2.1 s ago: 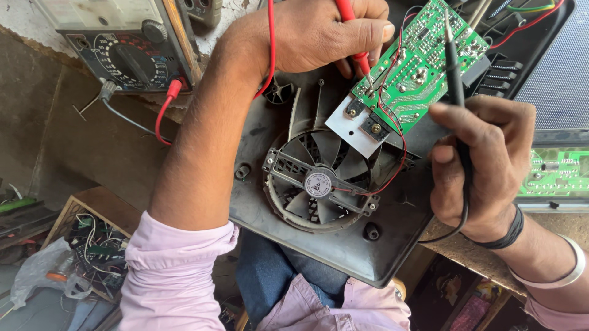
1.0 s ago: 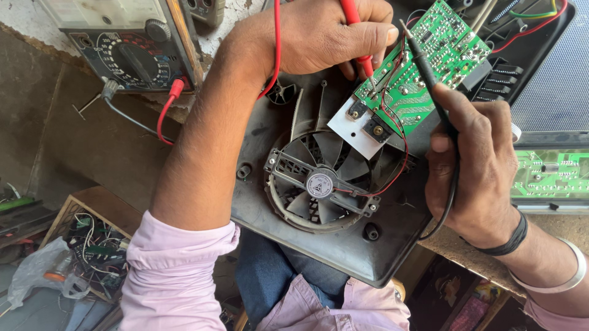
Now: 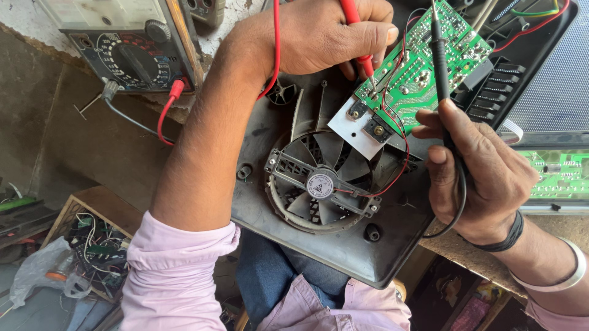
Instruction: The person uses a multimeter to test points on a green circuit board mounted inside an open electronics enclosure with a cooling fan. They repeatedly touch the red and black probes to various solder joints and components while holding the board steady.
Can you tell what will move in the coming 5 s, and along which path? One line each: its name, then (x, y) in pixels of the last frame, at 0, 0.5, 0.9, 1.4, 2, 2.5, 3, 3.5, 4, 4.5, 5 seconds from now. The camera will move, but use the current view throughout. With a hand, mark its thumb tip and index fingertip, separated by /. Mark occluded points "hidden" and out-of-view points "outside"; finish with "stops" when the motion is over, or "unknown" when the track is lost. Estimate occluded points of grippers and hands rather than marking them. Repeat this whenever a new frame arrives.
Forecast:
black multimeter probe: (443, 87) (446, 94) (444, 93) (441, 92) (437, 88) (462, 93) (448, 122) (444, 125) (444, 121) (447, 120) (442, 122)
right hand: (435, 137)/(447, 100) (427, 137)/(437, 108) (430, 135)/(438, 106) (432, 134)/(438, 105) (429, 131)/(434, 105) (423, 143)/(435, 121) (405, 167)/(420, 143) (400, 173)/(415, 150) (401, 168)/(416, 144) (403, 165)/(420, 145) (398, 165)/(411, 150)

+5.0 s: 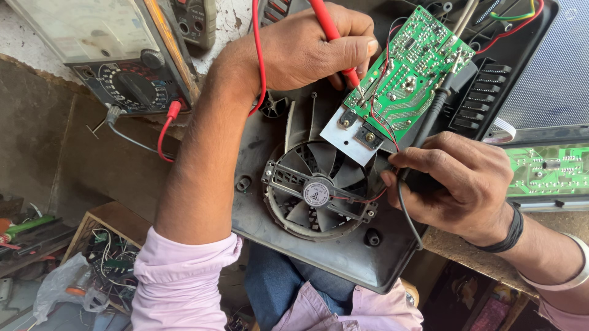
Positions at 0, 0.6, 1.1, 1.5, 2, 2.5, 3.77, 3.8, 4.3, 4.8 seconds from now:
right hand: (388, 169)/(398, 154) (395, 170)/(402, 163) (397, 174)/(405, 167) (396, 176)/(403, 170) (397, 176)/(404, 173) (399, 174)/(406, 169) (381, 188)/(390, 163) (381, 188)/(390, 163) (381, 184)/(394, 157) (385, 183)/(398, 159)

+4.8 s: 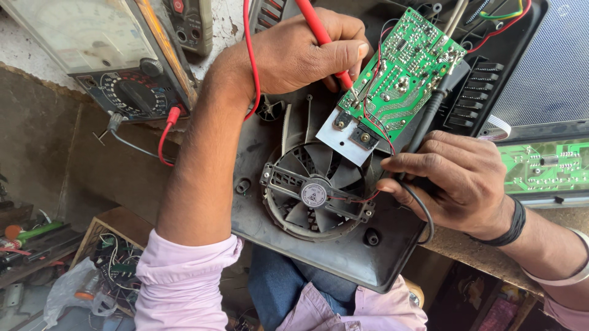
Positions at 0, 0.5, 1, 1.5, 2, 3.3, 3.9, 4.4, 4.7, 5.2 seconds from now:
red multimeter probe: (325, 41) (324, 42) (324, 42) (322, 43) (325, 41) (326, 59) (318, 55) (318, 54) (317, 51) (325, 48)
black multimeter probe: (422, 128) (423, 124) (421, 126) (415, 126) (411, 126) stops
left hand: (368, 52)/(355, 69) (366, 51)/(355, 70) (367, 51)/(355, 71) (366, 52)/(352, 70) (364, 50)/(348, 72) (329, 36)/(348, 73) (322, 46)/(343, 89) (324, 46)/(343, 90) (339, 48)/(338, 95) (367, 53)/(356, 84)
right hand: (379, 182)/(391, 159) (379, 183)/(388, 156) (370, 183)/(379, 153) (368, 182)/(377, 154) (366, 179)/(375, 151) stops

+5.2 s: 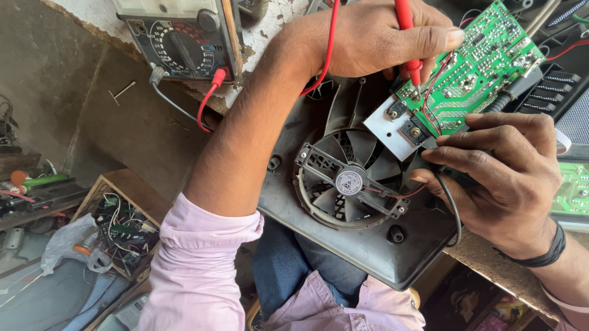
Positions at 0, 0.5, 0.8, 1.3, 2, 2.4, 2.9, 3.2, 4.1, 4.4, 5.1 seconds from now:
black multimeter probe: (479, 127) (478, 127) (476, 126) (480, 127) (480, 129) (481, 129) (482, 128) (481, 128) (493, 129) stops
right hand: (413, 173)/(430, 149) (413, 171)/(430, 149) (413, 174)/(430, 150) (414, 174)/(431, 150) (413, 175)/(432, 150) (413, 174)/(432, 151) (414, 174)/(433, 150) (414, 174)/(433, 150) (422, 176)/(442, 151) stops

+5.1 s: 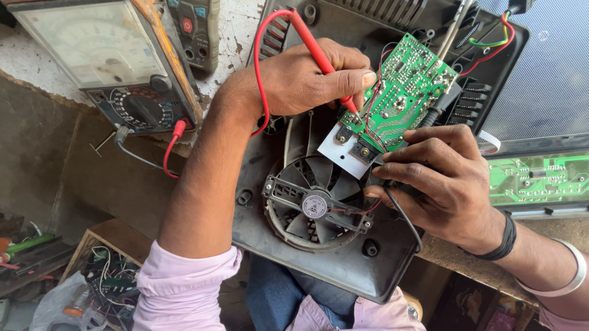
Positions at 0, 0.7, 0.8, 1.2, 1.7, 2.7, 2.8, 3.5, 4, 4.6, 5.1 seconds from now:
black multimeter probe: (415, 141) (415, 141) (415, 141) (417, 143) (419, 145) (425, 149) (426, 149) (429, 144) (439, 146) (450, 166) (414, 176)
left hand: (373, 79)/(352, 103) (373, 79)/(353, 103) (375, 78)/(352, 103) (376, 80)/(356, 104) (366, 83)/(354, 104) (374, 84)/(361, 104) (376, 83)/(365, 102) (378, 80)/(372, 94) (377, 80)/(374, 90) (376, 80)/(370, 95) (371, 81)/(360, 102)
right hand: (369, 192)/(379, 168) (369, 192)/(379, 168) (368, 192)/(378, 168) (372, 192)/(381, 168) (383, 197)/(391, 178) (388, 199)/(396, 180) (390, 196)/(396, 178) (393, 196)/(395, 175) (391, 216)/(406, 181) (429, 176)/(424, 151) (413, 213)/(390, 150)

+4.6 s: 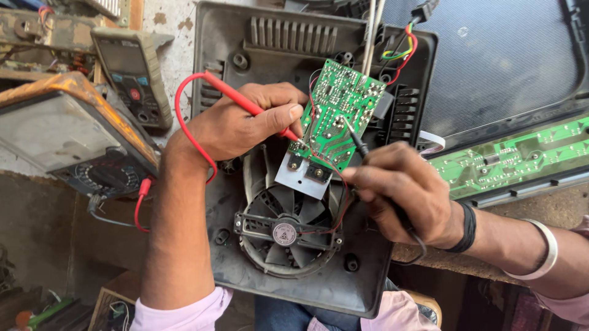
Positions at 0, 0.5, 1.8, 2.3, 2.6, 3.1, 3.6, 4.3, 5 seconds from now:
black multimeter probe: (377, 176) (352, 189) (359, 198) (361, 194) (360, 197) (361, 196) (371, 203) stops
left hand: (299, 113)/(305, 122) (296, 113)/(297, 130) (296, 115)/(298, 129) (296, 116)/(294, 132) (296, 116)/(292, 132) (296, 116)/(294, 131) (295, 116)/(288, 132) (297, 117)/(297, 133) (295, 116)/(298, 130)
right hand: (365, 187)/(349, 167) (352, 225)/(331, 168) (334, 190)/(336, 177) (335, 186)/(334, 169) (333, 189)/(332, 174) (335, 189)/(334, 173) (344, 186)/(346, 180) stops

